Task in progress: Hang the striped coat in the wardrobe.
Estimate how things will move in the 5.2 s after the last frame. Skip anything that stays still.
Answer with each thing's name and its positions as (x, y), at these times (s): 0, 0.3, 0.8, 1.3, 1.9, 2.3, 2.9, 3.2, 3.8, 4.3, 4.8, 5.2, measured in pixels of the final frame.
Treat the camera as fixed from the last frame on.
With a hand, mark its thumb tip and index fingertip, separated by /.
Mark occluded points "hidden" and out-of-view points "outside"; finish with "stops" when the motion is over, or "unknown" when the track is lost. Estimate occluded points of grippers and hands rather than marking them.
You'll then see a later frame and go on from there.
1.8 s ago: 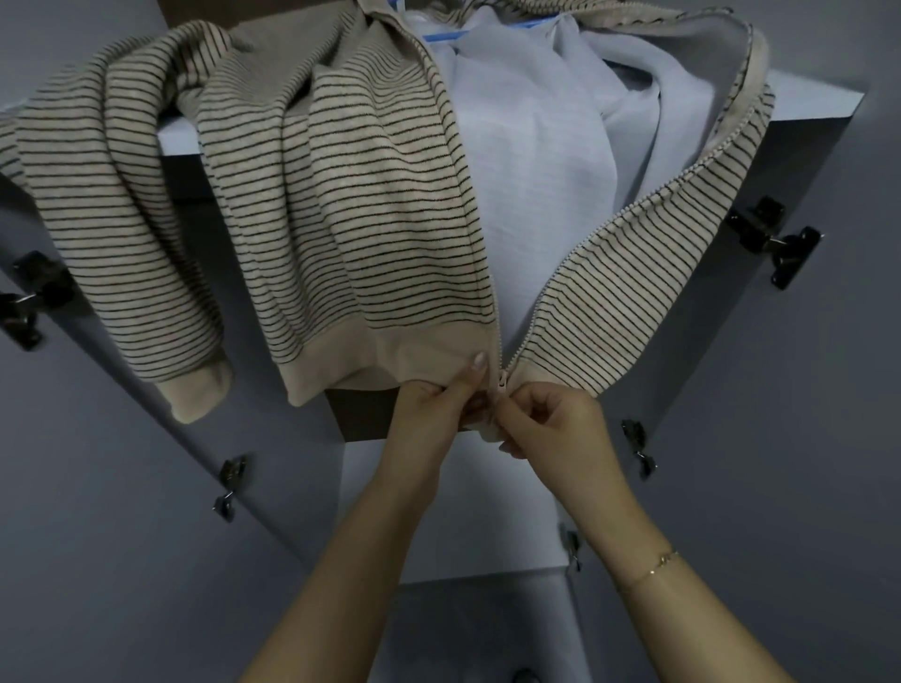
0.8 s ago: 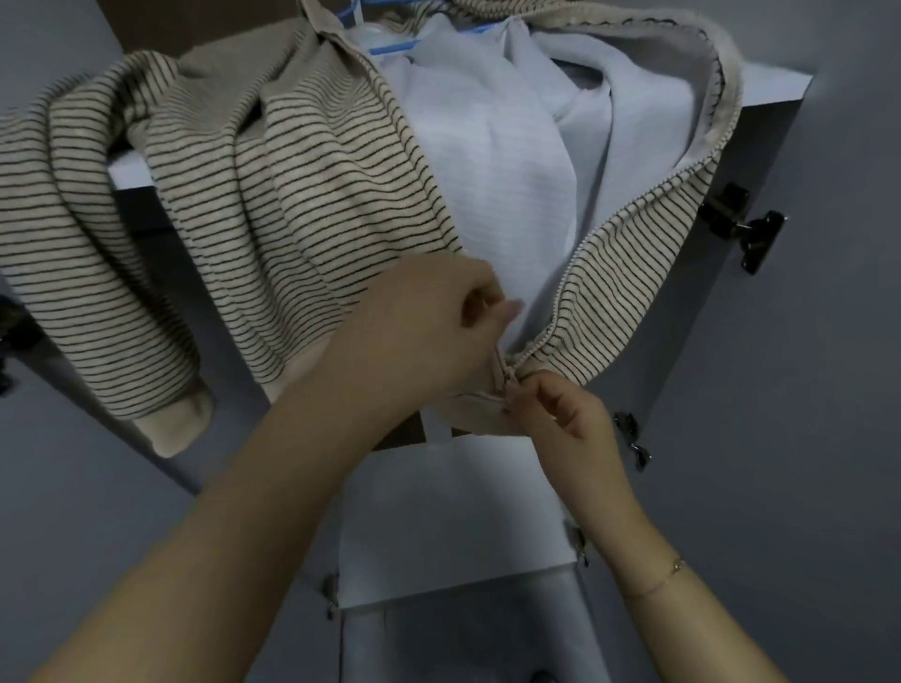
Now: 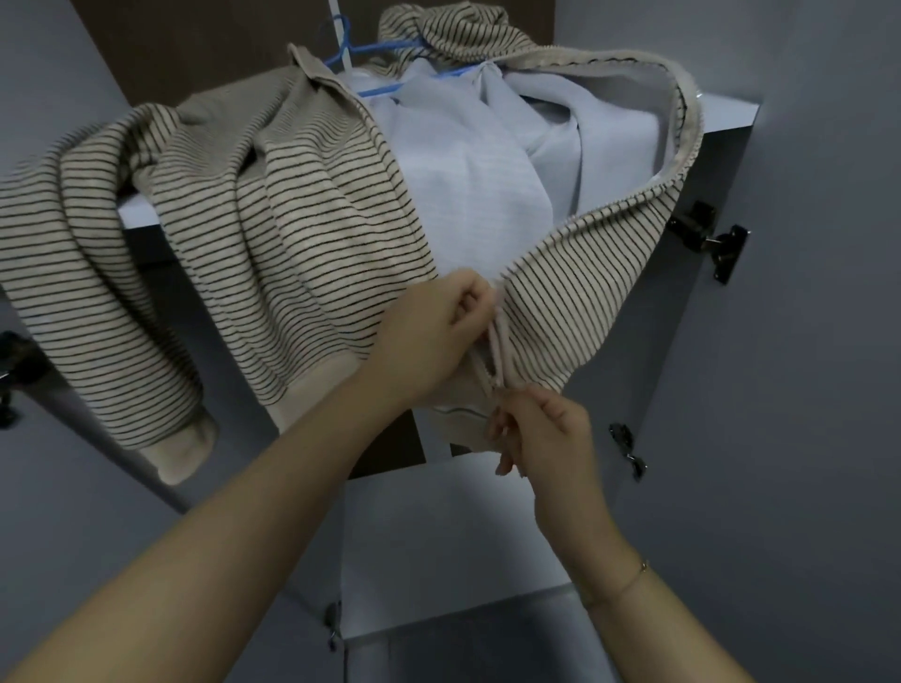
beige striped zip hoodie: (387, 232) (383, 231) (379, 248) (369, 250) (367, 250) (396, 249) (406, 245) (407, 246) (391, 255) (388, 255) (364, 250) (364, 249)
left hand: (499, 291)/(485, 314) (480, 272)/(471, 302) (499, 367)/(500, 394) (505, 394)/(509, 415) (426, 395)/(441, 404) (466, 405)/(483, 403) (472, 404)/(494, 407) (473, 415)/(488, 417) (463, 421)/(474, 417) (461, 424)/(477, 427) (450, 380)/(428, 427) (482, 326)/(455, 363)
right hand: (503, 397)/(494, 429) (501, 391)/(487, 415) (502, 426)/(488, 451) (498, 423)/(492, 449) (487, 433)/(489, 453) (499, 425)/(493, 429) (505, 430)/(496, 404) (506, 432)/(498, 414) (516, 443)/(541, 463) (502, 407)/(501, 408) (492, 255)/(495, 256) (492, 134)/(507, 140)

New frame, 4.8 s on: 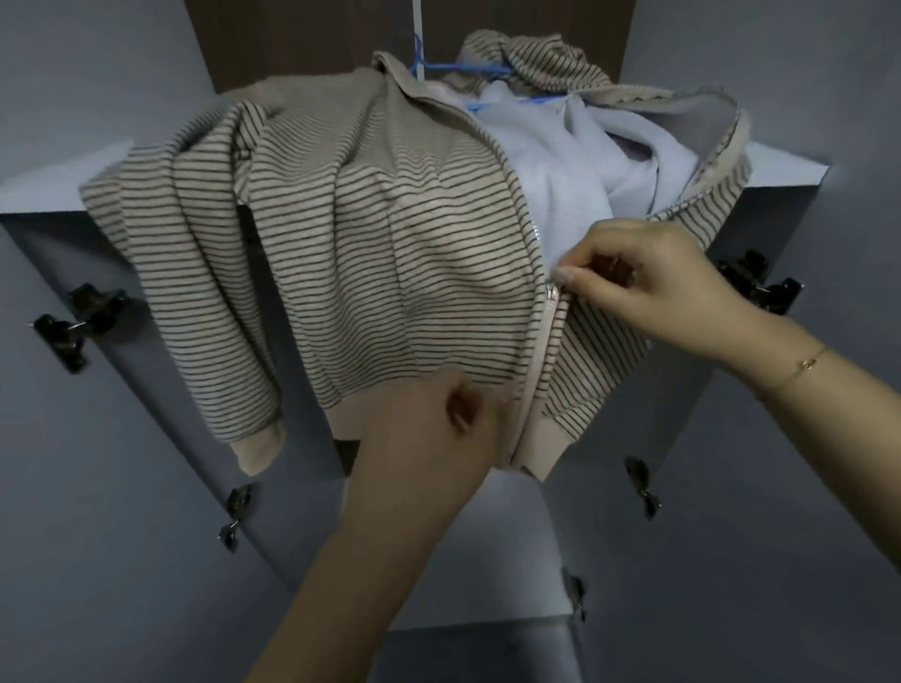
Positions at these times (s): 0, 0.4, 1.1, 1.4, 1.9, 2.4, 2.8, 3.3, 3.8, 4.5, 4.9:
beige striped zip hoodie: (443, 253) (441, 253) (447, 206) (441, 201) (514, 213) (480, 204) (482, 212) (461, 248) (465, 262) (488, 522) (508, 613)
blue plastic hanger: (465, 73) (465, 73) hidden hidden hidden hidden hidden (389, 72) (400, 55) (522, 276) (525, 366)
left hand: (510, 385)/(481, 427) (539, 340)/(514, 370) (559, 223)/(534, 221) (568, 80)/(545, 81) (549, 65)/(505, 68) (510, 109)/(482, 110) (515, 58)/(484, 108) (417, 130)/(357, 123) (384, 115)/(371, 122) (460, 367)/(457, 288) (465, 443)/(471, 417)
right hand: (559, 274)/(560, 276) (576, 163)/(589, 171) outside/(579, 19) (553, 4)/(564, 20) outside/(523, 10) outside (545, 31)/(534, 11) (535, 127)/(527, 98) (575, 98)/(560, 92) (564, 330)/(581, 354) (565, 385)/(572, 378)

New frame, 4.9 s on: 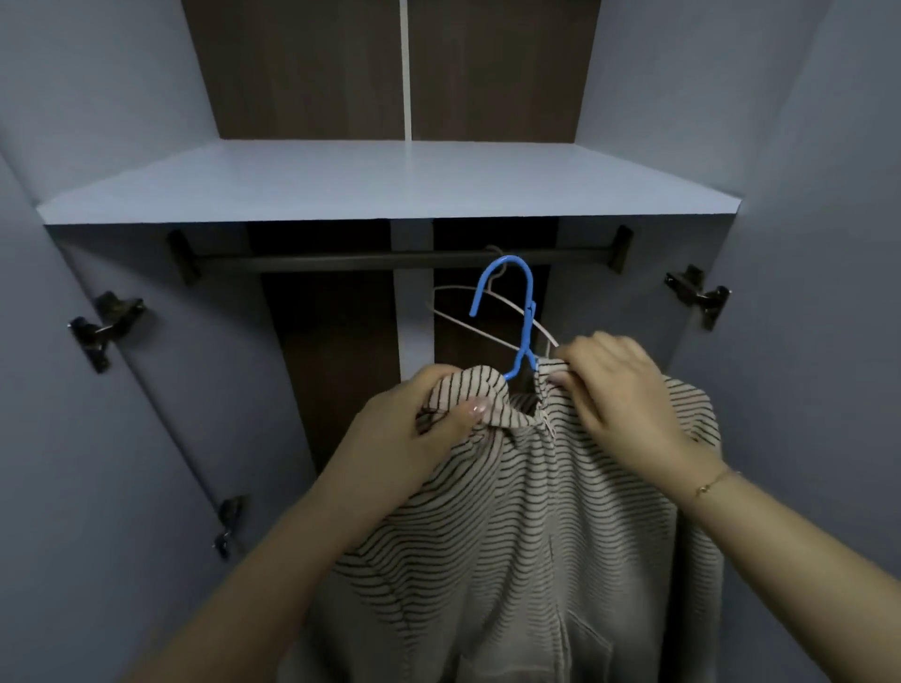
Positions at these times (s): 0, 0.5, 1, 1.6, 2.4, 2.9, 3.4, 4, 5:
beige striped zip hoodie: (521, 542) (533, 545) (503, 573) (519, 566) (501, 560) (535, 584) (561, 511) (548, 495) (678, 565)
blue plastic hanger: (525, 346) (575, 449) (561, 512) (547, 482) (569, 513) (560, 441) (625, 373) (632, 373) (670, 397)
pink plastic hanger: (486, 303) (486, 303) (486, 303) (486, 303) (486, 303) (486, 303) (486, 303) (486, 303) (512, 311)
left hand: (488, 399)/(485, 386) (429, 503)/(462, 531) (468, 426)/(469, 432) (342, 471)/(360, 456) (504, 394)/(507, 394) (510, 491)/(496, 464) (564, 378)/(555, 387) (559, 379)/(560, 359) (563, 332)/(563, 337)
right hand: (555, 364)/(559, 362) (598, 388)/(572, 394) (583, 445)/(562, 449) (583, 451)/(570, 455) (602, 463)/(580, 472) (591, 452)/(588, 458) (647, 397)/(664, 408) (656, 405)/(649, 389) (670, 429)/(681, 452)

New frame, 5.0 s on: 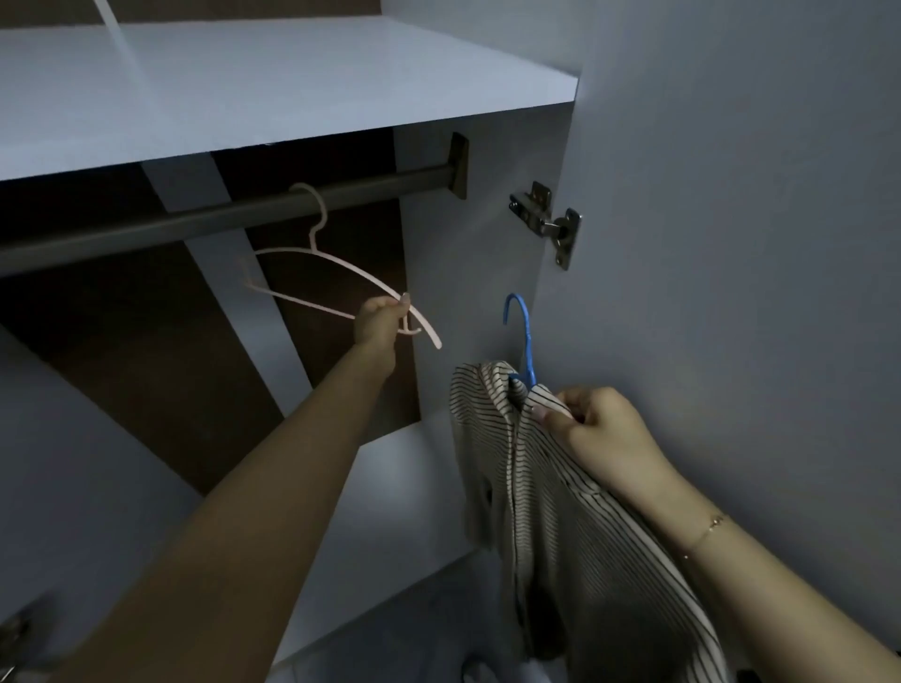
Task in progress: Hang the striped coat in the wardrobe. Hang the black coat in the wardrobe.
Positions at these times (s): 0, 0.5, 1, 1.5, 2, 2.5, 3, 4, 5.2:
beige striped zip hoodie: (570, 528) (452, 378) (425, 344) (454, 336) stops
blue plastic hanger: (531, 369) (433, 217) (437, 221) (434, 232) (434, 232) hidden hidden hidden hidden
pink plastic hanger: (335, 279) (316, 286) (313, 279) (323, 284) (323, 284) hidden hidden hidden hidden
left hand: (406, 295)/(406, 301) (329, 327)/(350, 330) (345, 330)/(358, 330) (299, 504)/(266, 462) outside unknown
right hand: (537, 405)/(552, 430) (435, 243)/(447, 269) (451, 287)/(458, 260) (389, 447)/(391, 389) outside/(275, 636) outside unknown

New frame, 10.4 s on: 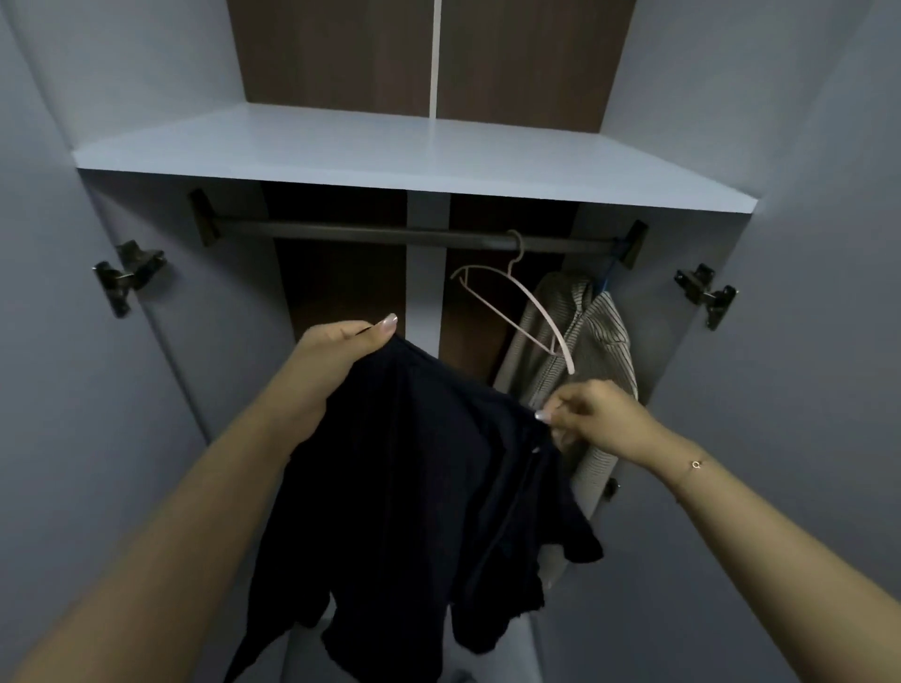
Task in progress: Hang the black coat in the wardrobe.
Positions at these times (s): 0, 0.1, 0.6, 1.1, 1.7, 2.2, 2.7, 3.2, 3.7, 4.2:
pink plastic hanger: (514, 300) (514, 300) (506, 299) (499, 338) (444, 494) (436, 445) (384, 320) (352, 282) (296, 314) (272, 382)
black coat: (415, 507) (407, 488) (425, 374) (384, 399) (336, 558) (339, 548) (399, 491) (367, 466) (318, 520) (320, 534)
left hand: (397, 319)/(396, 357) (419, 313)/(411, 348) (427, 300)/(430, 321) (370, 311)/(374, 327) (374, 393)/(381, 411) (382, 375)/(401, 390) (322, 281)/(328, 311) (294, 272)/(311, 296) (233, 309)/(252, 340) (188, 358)/(191, 397)
right hand: (535, 413)/(560, 426) (537, 367)/(551, 389) (484, 259)/(488, 275) (488, 301)/(478, 320) (445, 466)/(436, 493) (420, 400)/(409, 431) (527, 313)/(491, 333) (392, 451)/(382, 405) (342, 492)/(340, 466) (382, 411)/(372, 435)

